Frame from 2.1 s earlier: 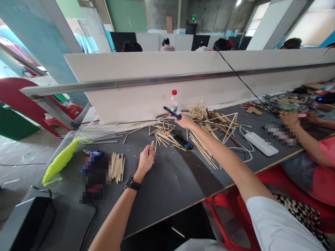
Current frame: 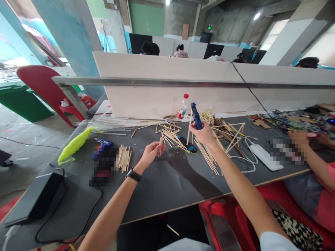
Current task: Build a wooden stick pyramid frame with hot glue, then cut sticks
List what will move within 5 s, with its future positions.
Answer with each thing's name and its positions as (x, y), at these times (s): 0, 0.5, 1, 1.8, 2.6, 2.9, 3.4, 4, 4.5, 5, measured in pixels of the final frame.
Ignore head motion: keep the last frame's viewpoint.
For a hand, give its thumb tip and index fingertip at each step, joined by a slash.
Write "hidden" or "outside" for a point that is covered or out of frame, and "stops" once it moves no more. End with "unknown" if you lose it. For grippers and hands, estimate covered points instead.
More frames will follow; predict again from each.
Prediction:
blue cutting shears: (196, 116) (179, 131) (178, 133) (175, 135) (174, 135) (177, 135) stops
short wooden stick: (160, 146) (164, 152) (164, 153) (163, 155) (164, 157) (149, 151) (151, 151) (163, 158) stops
wooden stick: (189, 129) (168, 141) (167, 143) (165, 145) (165, 148) stops
left hand: (162, 144)/(163, 145) (167, 149)/(166, 150) (168, 149)/(166, 150) (167, 148)/(166, 149) (168, 148)/(167, 150) (150, 152)/(149, 155) (154, 150)/(153, 154) (167, 152)/(167, 154) stops
right hand: (190, 127)/(191, 127) (168, 140)/(171, 140) (168, 143)/(171, 142) (166, 145)/(168, 144) stops

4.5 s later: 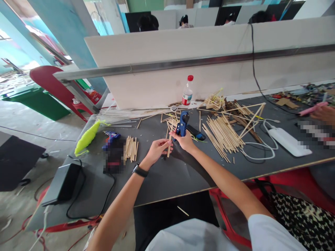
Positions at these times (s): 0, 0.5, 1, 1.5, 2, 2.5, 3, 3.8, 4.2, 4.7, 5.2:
blue cutting shears: (183, 124) (182, 124) (173, 128) (174, 133) (173, 133) (172, 133) (173, 135) stops
short wooden stick: (169, 148) (169, 148) (161, 144) (158, 143) (158, 143) (158, 143) (159, 146) (160, 147) stops
wooden stick: (170, 139) (170, 140) (160, 134) (159, 133) (159, 133) (159, 133) (161, 136) (162, 138) stops
left hand: (172, 141)/(172, 143) (172, 141)/(173, 142) (163, 137)/(162, 138) (162, 137)/(161, 138) (162, 138)/(160, 138) (162, 138)/(160, 138) (164, 139)/(163, 139) stops
right hand: (170, 132)/(174, 133) (170, 132)/(174, 133) (171, 134)/(174, 135) (173, 137)/(176, 138) (173, 138)/(176, 136) (173, 139)/(177, 137) (175, 140)/(177, 140) stops

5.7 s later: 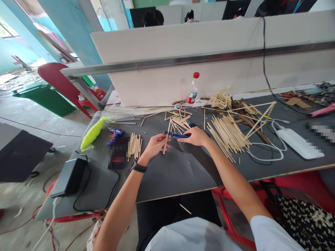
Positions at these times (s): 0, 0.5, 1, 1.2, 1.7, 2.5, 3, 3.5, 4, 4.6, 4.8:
blue cutting shears: (177, 135) (177, 135) (176, 135) (176, 135) (192, 113) (199, 116) (217, 106) (211, 121) (213, 109) (193, 117) (193, 117)
short wooden stick: (165, 146) (165, 145) (164, 145) (165, 146) (161, 139) (147, 133) (158, 135) (159, 135) (162, 133) (174, 148) (176, 149)
wooden stick: (167, 137) (167, 137) (167, 137) (166, 144) (160, 142) hidden hidden hidden hidden (150, 143) (150, 143)
left hand: (170, 138)/(169, 138) (170, 137)/(169, 138) (169, 138)/(168, 137) (170, 138)/(169, 137) (164, 135)/(164, 135) (147, 135)/(150, 138) (158, 136)/(159, 139) (159, 136)/(160, 140) (164, 134)/(165, 134) (179, 141)/(179, 142) (179, 141)/(180, 143)
right hand: (178, 140)/(183, 140) (177, 138)/(184, 141) (182, 128)/(187, 140) (183, 128)/(187, 137) (194, 117)/(194, 128) (205, 121)/(205, 119) (205, 114)/(208, 116) (210, 130)/(213, 128) (210, 120)/(212, 120) (180, 125)/(184, 126) (180, 126)/(184, 126)

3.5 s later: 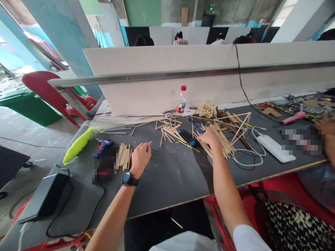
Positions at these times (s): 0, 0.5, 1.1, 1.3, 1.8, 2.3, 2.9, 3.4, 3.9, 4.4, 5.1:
blue cutting shears: (198, 129) (199, 119) (180, 126) (180, 127) (179, 127) (179, 128) (179, 126) (167, 136) (166, 143) stops
short wooden stick: (149, 144) (152, 142) (163, 157) (165, 158) (165, 159) (165, 157) (163, 156) (154, 150) (153, 152) stops
wooden stick: hidden hidden (163, 147) (162, 148) (162, 151) (161, 150) (158, 149) (147, 141) (150, 144) (151, 148) (152, 147)
left hand: (149, 145)/(150, 149) (154, 143)/(155, 143) (167, 150)/(168, 151) (167, 150)/(169, 152) (167, 150)/(169, 150) (167, 150)/(168, 149) (166, 148)/(166, 148) (156, 143)/(156, 143) (158, 146)/(158, 145) stops
right hand: (198, 137)/(201, 136) (197, 129)/(199, 129) (168, 134)/(173, 134) (168, 135)/(173, 135) (167, 136)/(172, 137) (167, 137)/(171, 137) (168, 136)/(172, 137) (168, 144)/(170, 143) (168, 147)/(171, 148) (168, 148)/(173, 149) (169, 139)/(178, 151)

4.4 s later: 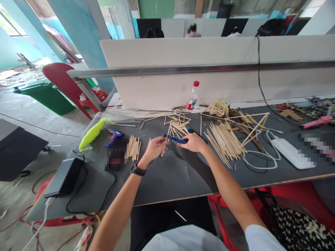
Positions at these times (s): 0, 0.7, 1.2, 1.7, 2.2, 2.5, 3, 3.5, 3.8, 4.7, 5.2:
blue cutting shears: (176, 139) (175, 139) (174, 140) (191, 125) (209, 126) (207, 128) (208, 128) (205, 128) (208, 116) (188, 124) (188, 124)
short wooden stick: (163, 149) (162, 149) (162, 150) (143, 137) (153, 139) (151, 138) (155, 139) (157, 139) (158, 135) (172, 157) (173, 155)
wooden stick: (166, 141) (166, 141) (161, 153) hidden hidden hidden hidden (143, 143) stops
left hand: (169, 142)/(168, 142) (169, 143)/(167, 143) (167, 143)/(166, 144) (143, 139)/(146, 139) (152, 140)/(154, 142) (151, 139)/(153, 141) (154, 140)/(156, 142) (156, 140)/(158, 142) (158, 137)/(160, 136) (178, 148)/(179, 147) (178, 147)/(178, 147)
right hand: (177, 144)/(181, 146) (179, 134)/(187, 147) (179, 135)/(185, 146) (189, 127)/(193, 135) (211, 135)/(214, 133) (209, 136)/(212, 133) (210, 136)/(213, 135) (209, 137)/(212, 134) (212, 127)/(215, 122) (180, 131)/(179, 128) (179, 132)/(179, 130)

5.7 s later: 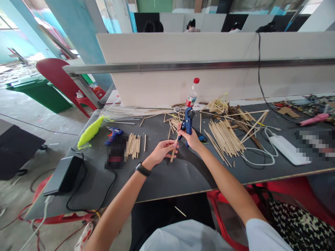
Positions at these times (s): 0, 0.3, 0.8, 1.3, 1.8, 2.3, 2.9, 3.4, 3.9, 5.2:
blue cutting shears: (188, 121) (185, 125) (176, 128) (176, 130) (175, 134) stops
short wooden stick: (173, 153) (170, 151) (161, 141) (159, 141) (162, 142) (161, 143) (161, 142) (161, 143) stops
wooden stick: (176, 142) (174, 141) (162, 132) (161, 131) (164, 134) stops
left hand: (177, 144)/(178, 144) (176, 142)/(176, 142) (165, 134)/(164, 133) (164, 134)/(163, 132) (166, 136)/(166, 135) stops
right hand: (179, 130)/(178, 128) (180, 133)/(178, 131) (177, 134)/(182, 140) (178, 136)/(179, 136) (177, 138)/(179, 135) (178, 138)/(182, 139) stops

